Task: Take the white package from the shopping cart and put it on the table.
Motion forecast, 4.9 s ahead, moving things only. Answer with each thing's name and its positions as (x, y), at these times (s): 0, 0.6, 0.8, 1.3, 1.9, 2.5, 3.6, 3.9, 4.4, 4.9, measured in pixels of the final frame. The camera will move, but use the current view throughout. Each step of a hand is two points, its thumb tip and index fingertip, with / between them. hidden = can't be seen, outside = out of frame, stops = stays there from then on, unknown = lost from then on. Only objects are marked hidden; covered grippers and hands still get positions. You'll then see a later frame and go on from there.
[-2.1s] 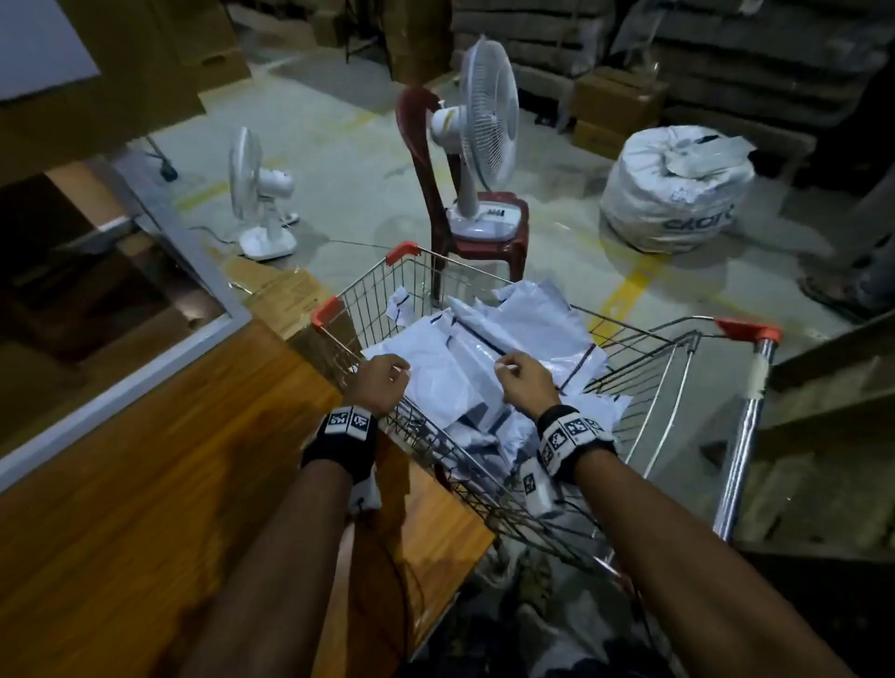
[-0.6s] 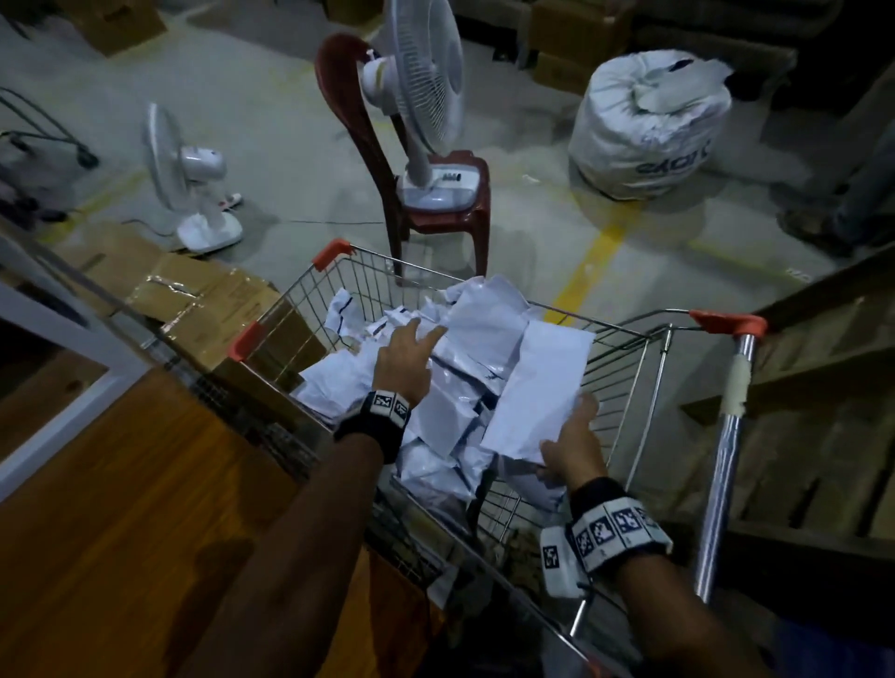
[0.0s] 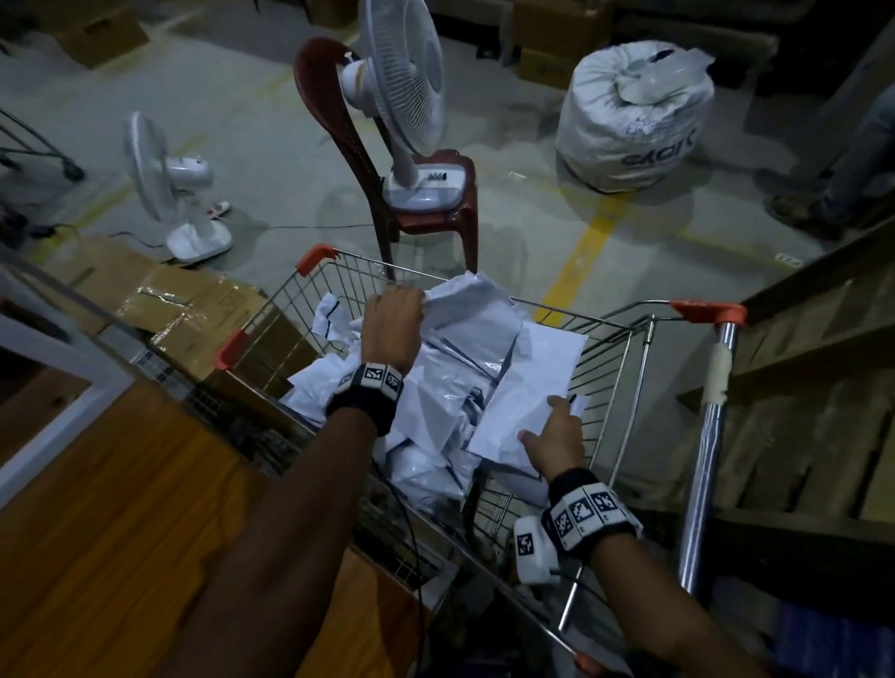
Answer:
flat white package: (529, 396) (532, 395) (530, 389) (530, 365) (339, 409) outside outside outside outside outside
flat white package: (417, 384) (421, 358) (427, 357) (408, 325) (180, 522) outside outside outside outside outside
left hand: (413, 313)/(421, 309) (411, 349)/(387, 326) (459, 358)/(397, 325) (439, 329)/(378, 284) (206, 520)/(81, 522) outside outside outside outside outside
right hand: (526, 433)/(549, 401) (511, 399)/(561, 379) (487, 395)/(556, 379) (499, 389)/(537, 341) (322, 472)/(324, 384) outside outside outside outside outside

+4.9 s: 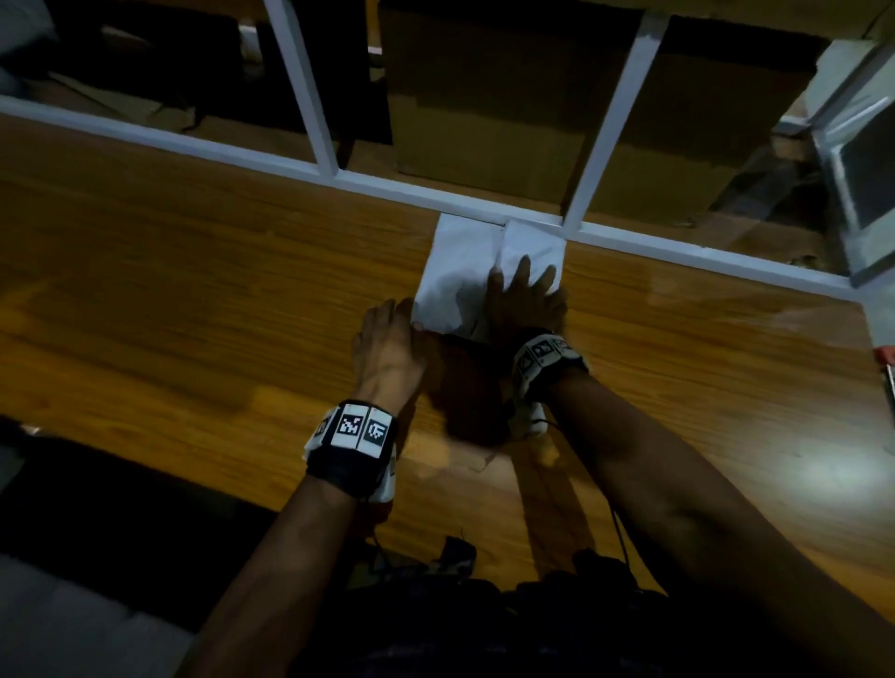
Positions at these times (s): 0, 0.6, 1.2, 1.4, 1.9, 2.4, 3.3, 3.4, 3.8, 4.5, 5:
left hand: (415, 331)/(410, 302) (437, 344)/(439, 315) (609, 445)/(618, 411) (766, 535)/(774, 491) outside outside outside outside outside outside outside
right hand: (497, 275)/(529, 262) (522, 277)/(548, 264) (780, 502)/(803, 459) outside outside outside outside outside outside outside outside

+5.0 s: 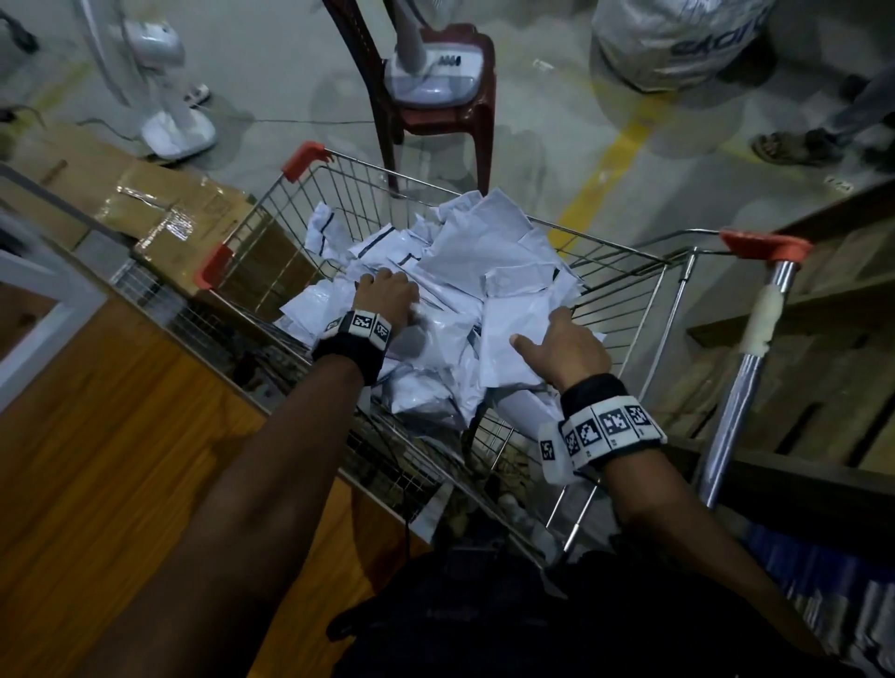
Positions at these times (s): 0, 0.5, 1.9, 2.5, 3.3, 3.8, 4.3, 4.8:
white package with folded end: (515, 328) (515, 324) (432, 368) outside outside outside outside outside
glossy plump white package: (434, 333) (408, 320) (212, 494) outside outside outside outside outside
left hand: (411, 312)/(413, 297) (388, 296)/(371, 287) (277, 464)/(202, 427) outside outside outside outside outside
right hand: (516, 335)/(557, 322) (483, 353)/(534, 320) (411, 436)/(449, 363) outside outside outside outside outside/(19, 583)

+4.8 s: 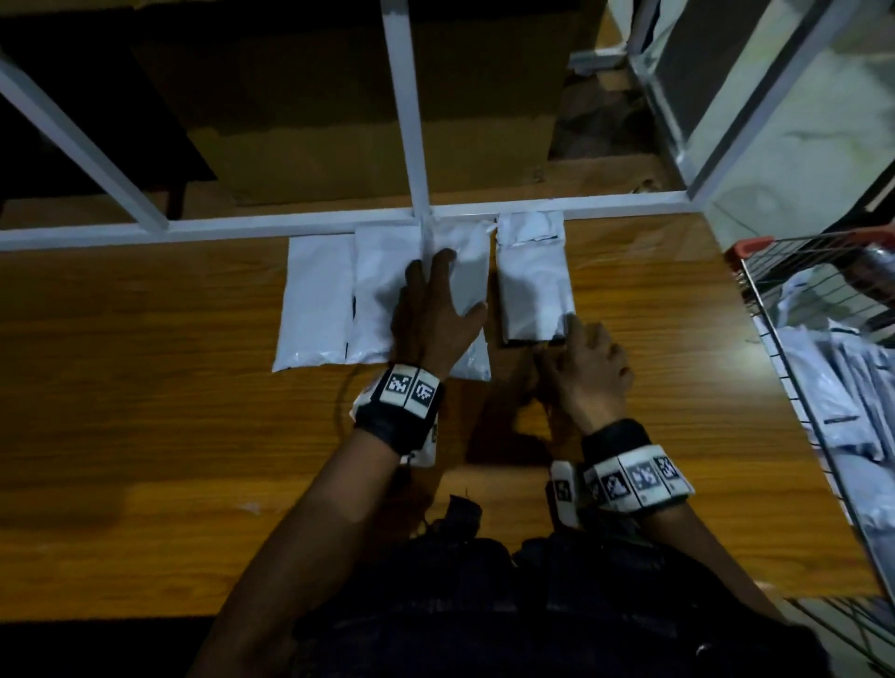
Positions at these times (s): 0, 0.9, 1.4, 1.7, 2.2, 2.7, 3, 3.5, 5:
glossy plump white package: (460, 294) (463, 275) (466, 303) stops
glossy white package: hidden hidden hidden hidden hidden hidden hidden (878, 490) outside
left hand: (483, 303)/(452, 254) (493, 274)/(457, 245) (509, 424)/(496, 380) (613, 565)/(615, 528) outside outside outside outside outside
right hand: (538, 345)/(573, 316) (549, 375)/(586, 338) (645, 477)/(670, 433) (818, 638)/(852, 594) outside outside outside outside outside

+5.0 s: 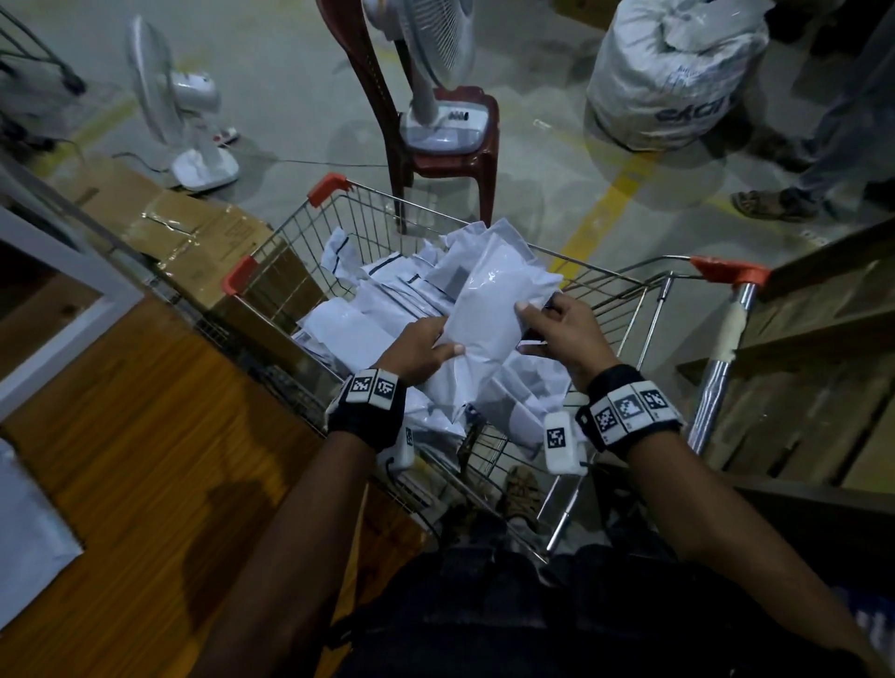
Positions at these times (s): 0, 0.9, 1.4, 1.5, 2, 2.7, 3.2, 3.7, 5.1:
glossy white package: (489, 310) (407, 327) (403, 334) (403, 333) (403, 331) (402, 327) (366, 293) (238, 489) outside
wide flat white package: (529, 391) (493, 394) (490, 374) (493, 349) (510, 320) (509, 325) (534, 301) (443, 435) outside
left hand: (462, 348)/(457, 334) (429, 343)/(395, 291) (421, 357)/(388, 304) (422, 354)/(389, 302) (426, 349)/(389, 302) (426, 343)/(391, 294) (411, 323)/(348, 272) (297, 520)/(186, 491) outside
right hand: (519, 307)/(524, 314) (482, 367)/(499, 369) (498, 356)/(510, 361) (513, 326)/(514, 331) (531, 316)/(527, 301) (473, 356)/(499, 311) (481, 347)/(520, 280) (398, 506)/(418, 409) outside

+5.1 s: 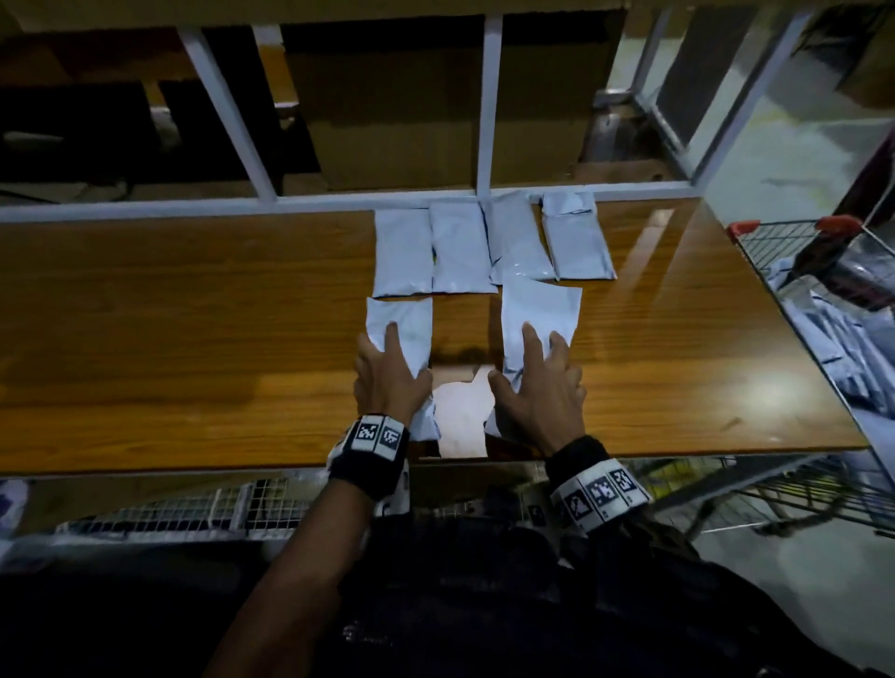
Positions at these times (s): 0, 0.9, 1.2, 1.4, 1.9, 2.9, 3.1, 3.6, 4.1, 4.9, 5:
wide flat white package: (536, 343) (525, 352) (507, 352) (488, 349) (471, 352) (465, 357) (465, 357) (465, 357) (465, 357) hidden hidden
left hand: (428, 369)/(392, 324) (430, 341)/(410, 312) (419, 331)/(396, 298) (409, 349)/(381, 312) (390, 362)/(359, 333) (542, 364)/(532, 395) (625, 376)/(608, 401) (874, 408)/(852, 418) outside outside outside
right hand: (494, 373)/(529, 327) (485, 383)/(518, 339) (466, 383)/(498, 340) (445, 369)/(478, 336) (429, 348)/(455, 331) (685, 372)/(662, 358) (717, 392)/(732, 368) outside outside outside (894, 431)/outside

